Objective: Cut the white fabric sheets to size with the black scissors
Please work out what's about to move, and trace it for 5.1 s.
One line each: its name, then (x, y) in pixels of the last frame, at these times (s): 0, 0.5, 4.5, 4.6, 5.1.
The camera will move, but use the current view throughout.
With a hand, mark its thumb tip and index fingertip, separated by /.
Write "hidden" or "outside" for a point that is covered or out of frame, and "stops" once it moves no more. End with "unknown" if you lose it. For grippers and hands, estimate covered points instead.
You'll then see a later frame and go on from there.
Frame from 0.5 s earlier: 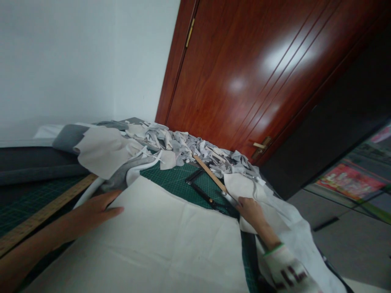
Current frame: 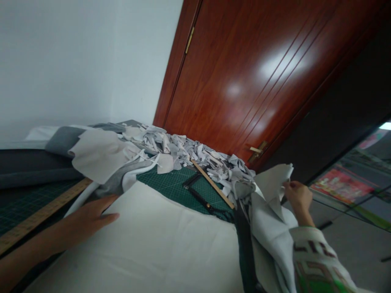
large off-white fabric sheet: (159, 247) (159, 243) (162, 256) (162, 258) (163, 261)
rumpled white fabric piece: (278, 224) (274, 226) (309, 254) stops
right hand: (284, 183)/(285, 187) (248, 190)/(247, 194) (227, 223)/(223, 213) (227, 223)/(223, 214) (233, 218)/(229, 207)

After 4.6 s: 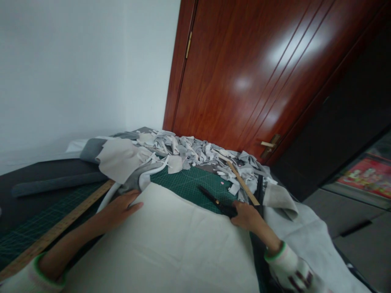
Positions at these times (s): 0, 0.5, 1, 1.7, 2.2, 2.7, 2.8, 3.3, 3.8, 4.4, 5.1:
large off-white fabric sheet: (176, 247) (177, 249) (180, 253) (190, 271) (197, 274) (198, 262) (199, 259) (204, 246) (191, 227) (187, 221) (196, 246)
black scissors: (218, 203) (225, 201) (236, 195) (238, 198) stops
short wooden ruler: (242, 183) (242, 183) (242, 183) (242, 183) (242, 183) (242, 183) (242, 183) (242, 183) (242, 183) (237, 173) (215, 220)
left hand: (142, 201)/(145, 199) (142, 204)/(145, 200) (148, 205)/(150, 198) (156, 219)/(158, 199) (194, 240)/(197, 215) (178, 228)/(183, 205) (178, 227)/(183, 205) (195, 246)/(203, 210) (238, 273)/(244, 239) (229, 248)/(236, 238) (197, 288)/(223, 261)
right hand: (237, 218)/(233, 210) (243, 214)/(239, 203) (244, 206)/(246, 199) (239, 249)/(240, 227) (227, 246)/(223, 224) (245, 238)/(246, 231) (248, 236)/(249, 234) (252, 217)/(256, 222) (257, 222)/(256, 223) (240, 187)/(242, 186) (243, 238)/(244, 242)

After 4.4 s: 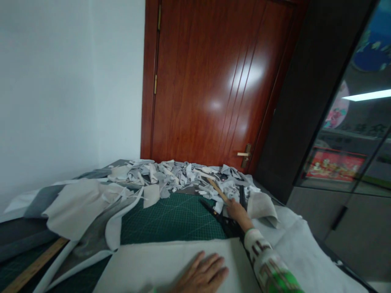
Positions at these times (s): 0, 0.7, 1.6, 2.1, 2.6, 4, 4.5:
large off-white fabric sheet: (168, 269) outside stops
short wooden ruler: (220, 192) (194, 259) (175, 256) (171, 256) (169, 255) (173, 251) (171, 252)
left hand: (219, 292)/(227, 274) outside outside/(161, 257) outside/(157, 257) (142, 292)/(157, 257) (146, 283)/(160, 252) (147, 283)/(158, 254)
right hand: (226, 207)/(228, 205) (228, 273)/(232, 277) (208, 264)/(207, 259) (202, 261)/(200, 257) (203, 259)/(202, 254) (227, 229)/(227, 219) (223, 227)/(223, 222)

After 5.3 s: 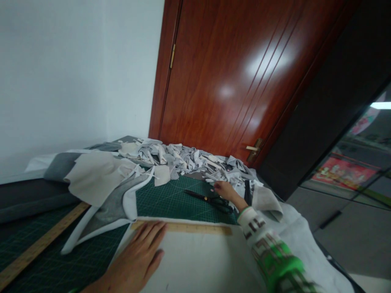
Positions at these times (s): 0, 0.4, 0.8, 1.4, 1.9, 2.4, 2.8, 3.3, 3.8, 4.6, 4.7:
short wooden ruler: (182, 228) (182, 227) (183, 228) (176, 231) (169, 231) (167, 230) (166, 231) (165, 231) (169, 230) (177, 228) (178, 227)
small pink tailor's chalk: (212, 189) (211, 190) (213, 190) (168, 209) (154, 217) (147, 220) (143, 221) hidden hidden hidden hidden
left hand: (161, 248)/(170, 228) (160, 250)/(169, 229) (158, 251)/(169, 230) (159, 258)/(168, 232) (155, 258)/(164, 234) (153, 259)/(164, 232) (159, 258)/(164, 233) (158, 259)/(163, 235) (160, 256)/(164, 234) (156, 250)/(168, 232) (156, 250)/(168, 232)
right hand: (211, 192)/(213, 190) (209, 190)/(211, 189) (209, 188)/(211, 189) (164, 212)/(168, 210) (153, 221)/(153, 221) (148, 221)/(147, 222) (144, 222)/(142, 224) (152, 221)/(146, 226) (175, 222)/(173, 227) (212, 222)/(210, 229) (213, 222)/(211, 229)

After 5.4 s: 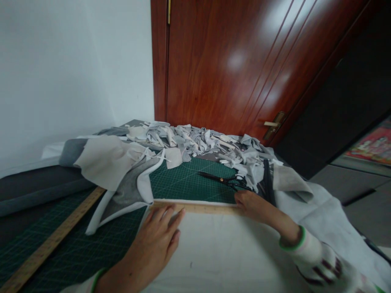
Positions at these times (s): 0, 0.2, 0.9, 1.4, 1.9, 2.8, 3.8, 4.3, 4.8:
short wooden ruler: (197, 208) (198, 208) (201, 208) (208, 210) (211, 213) (207, 207) (215, 209) (219, 209) (220, 207)
left hand: (175, 229)/(185, 212) (175, 228)/(185, 213) (174, 228)/(185, 213) (178, 230)/(192, 210) (187, 246)/(204, 224) (217, 253)/(232, 232) (213, 246)/(223, 215) (216, 244)/(225, 212) (215, 242)/(223, 211)
right hand: (241, 202)/(238, 208) (245, 203)/(242, 208) (260, 202)/(258, 208) (258, 205)/(259, 211) (263, 208)/(263, 211) (259, 208)/(253, 211) (258, 216)/(251, 214) (263, 215)/(258, 213) (264, 212)/(260, 212)

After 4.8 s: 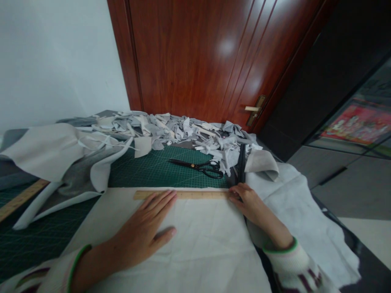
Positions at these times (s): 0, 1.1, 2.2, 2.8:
left hand: (173, 229)/(180, 198) (173, 229)/(179, 198) (218, 229)/(216, 198) (224, 227)/(217, 199)

